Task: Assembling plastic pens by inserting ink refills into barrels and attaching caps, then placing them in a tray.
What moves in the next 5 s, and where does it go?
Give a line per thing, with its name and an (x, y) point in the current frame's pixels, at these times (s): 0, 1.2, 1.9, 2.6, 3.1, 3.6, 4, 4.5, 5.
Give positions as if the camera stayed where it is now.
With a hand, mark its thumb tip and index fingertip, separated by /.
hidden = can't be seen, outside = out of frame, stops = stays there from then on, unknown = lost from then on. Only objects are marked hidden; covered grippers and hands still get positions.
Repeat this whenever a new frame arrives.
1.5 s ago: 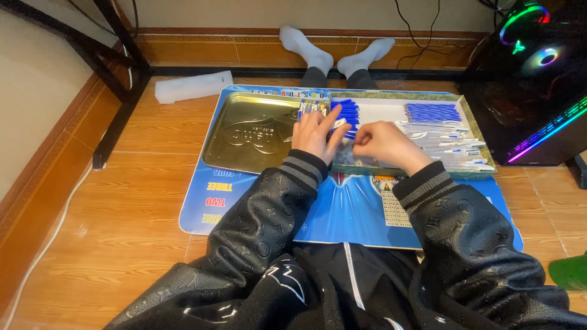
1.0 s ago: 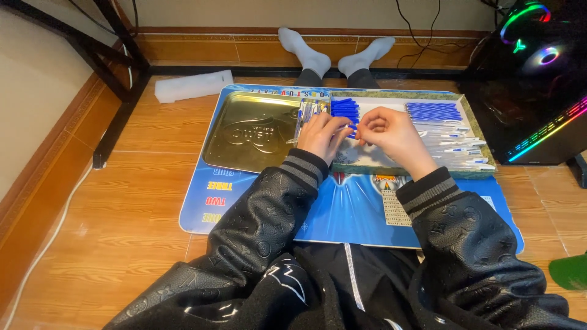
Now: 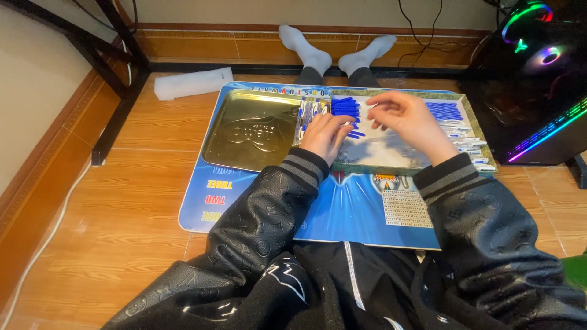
clear pen barrel with white clip: (330, 129) (327, 124) (325, 126) (328, 127) (316, 130) (315, 131) (314, 131) (314, 131) (309, 130)
thin blue ink refill: hidden hidden (416, 85) (386, 97) (380, 103) hidden hidden hidden hidden
left hand: (351, 127)/(352, 120) (343, 119)/(341, 113) (339, 119)/(338, 115) (349, 123)/(348, 118) (345, 121)/(345, 117) (344, 121)/(341, 116) (346, 121)/(341, 116) (345, 120)/(341, 116) (341, 117)/(339, 113)
right hand: (373, 112)/(369, 100) (430, 114)/(430, 115) (416, 91)/(412, 84) (375, 107)/(378, 95) (385, 97)/(375, 102) (362, 116)/(356, 111) (358, 123)/(359, 119) (361, 123)/(364, 121) (365, 117)/(369, 111)

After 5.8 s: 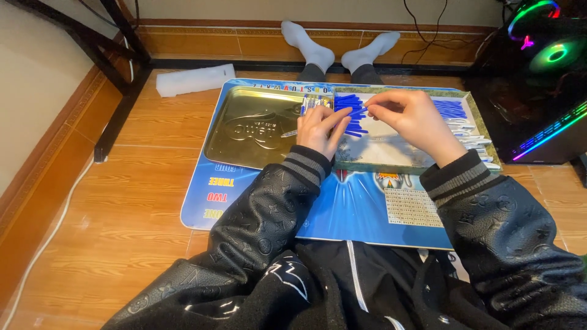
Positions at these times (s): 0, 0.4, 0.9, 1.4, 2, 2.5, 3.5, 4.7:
clear pen barrel with white clip: (311, 126) (315, 128) (313, 129) (317, 129) (321, 128) (331, 117) (262, 97) (299, 116)
left hand: (348, 119)/(350, 110) (348, 121)/(351, 113) (348, 119)/(347, 113) (348, 119)/(351, 111) (351, 118)/(348, 109) (350, 118)/(342, 109) (264, 99)/(264, 89) (293, 125)/(292, 122)
right hand: (376, 110)/(368, 105) (372, 113)/(364, 107) (373, 109)/(368, 106) (372, 108)/(369, 98) (357, 117)/(352, 109) (360, 120)/(351, 99) (367, 123)/(356, 114) (410, 138)/(416, 133)

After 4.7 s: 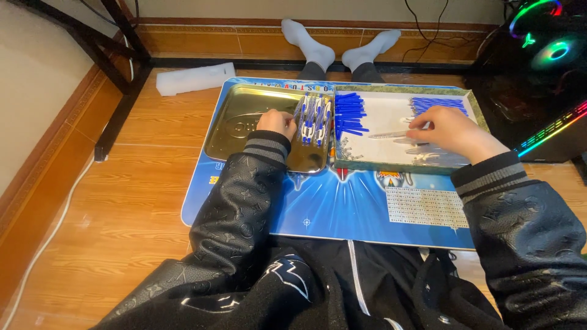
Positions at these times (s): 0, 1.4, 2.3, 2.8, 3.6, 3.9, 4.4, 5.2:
clear pen barrel with white clip: (398, 135) (366, 108) (315, 95) (311, 91) (312, 92) (315, 94) (322, 110) (324, 125)
left hand: (291, 124)/(291, 121) (353, 124)/(354, 110) (316, 90)/(314, 91) (315, 92)/(315, 94) (318, 94)/(317, 96) (320, 97)/(319, 98) (327, 116)/(335, 99) (337, 124)/(338, 121)
right hand: (409, 137)/(415, 132) (384, 100)/(384, 93) (348, 160)/(346, 148) (345, 158)/(344, 152) (348, 150)/(346, 150) (354, 150)/(354, 149) (356, 148)/(355, 143) (351, 129)/(354, 121)

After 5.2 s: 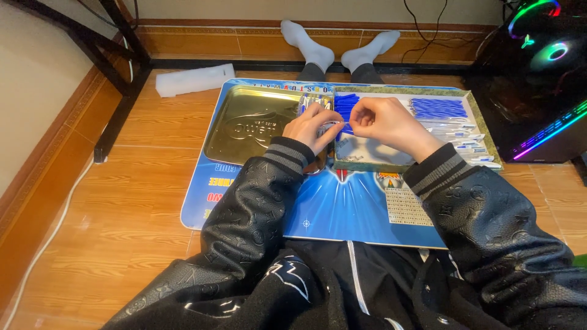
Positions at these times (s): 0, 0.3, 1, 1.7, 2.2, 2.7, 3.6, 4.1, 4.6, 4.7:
clear pen barrel with white clip: (326, 126) (326, 126) (322, 121) (303, 110) (304, 110) (318, 115) stops
left hand: (338, 125)/(340, 122) (337, 125)/(338, 122) (339, 115)/(341, 111) (317, 99)/(316, 98) (317, 98)/(316, 96) (332, 109)/(333, 105) (334, 115)/(336, 110) stops
right hand: (353, 130)/(355, 122) (350, 129)/(355, 123) (348, 117)/(345, 107) (353, 135)/(348, 128) (352, 150)/(348, 143) (350, 110)/(345, 105) (431, 99)/(438, 93) (440, 113)/(442, 108) (441, 118)/(443, 116) (438, 110)/(437, 106)

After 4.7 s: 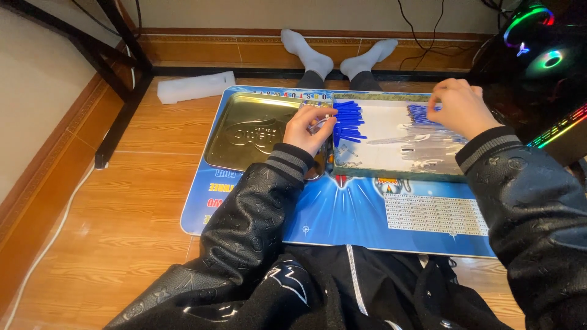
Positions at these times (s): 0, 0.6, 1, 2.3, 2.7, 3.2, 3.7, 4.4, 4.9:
thin blue ink refill: (431, 107) (368, 111) (360, 115) hidden hidden hidden hidden hidden hidden
blue pen plunger cap: hidden hidden hidden (343, 117) (345, 103) (336, 102) (335, 102) (338, 100) (342, 102)
right hand: (434, 115)/(433, 112) (379, 107)/(374, 106) (375, 109)/(372, 108) (349, 125)/(349, 122) (346, 96)/(350, 94) (347, 90)/(347, 87) (344, 96)/(339, 89) (345, 95)/(338, 93) (344, 96)/(339, 99)

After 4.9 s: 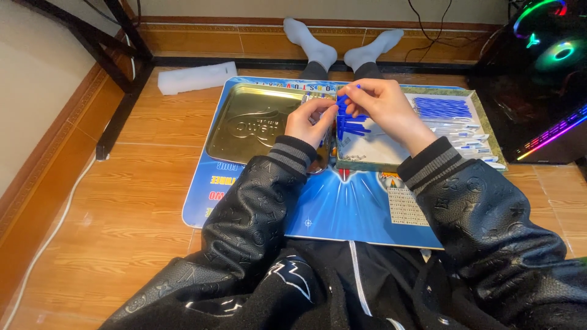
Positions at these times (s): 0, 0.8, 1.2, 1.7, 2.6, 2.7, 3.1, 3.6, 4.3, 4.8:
clear pen barrel with white clip: (319, 116) (319, 117) (321, 111) (321, 112) (269, 94) (271, 98) (287, 102) (298, 113) stops
blue pen plunger cap: (347, 95) (338, 106) hidden hidden hidden hidden hidden hidden hidden hidden
left hand: (336, 108)/(336, 103) (335, 111)/(335, 105) (330, 106)/(337, 93) (324, 103)/(334, 102) (270, 98)/(268, 86) (269, 104)/(270, 95) (283, 112)/(286, 108) (298, 108)/(297, 115) (292, 103)/(292, 106) (293, 102)/(291, 104)
right hand: (349, 89)/(343, 92) (342, 109)/(341, 105) (348, 106)/(343, 105) (363, 106)/(358, 106) (366, 106)/(361, 107) (366, 106)/(361, 107) (369, 106)/(365, 105) (422, 121)/(424, 120) (435, 140)/(435, 135) (437, 141)/(438, 139)

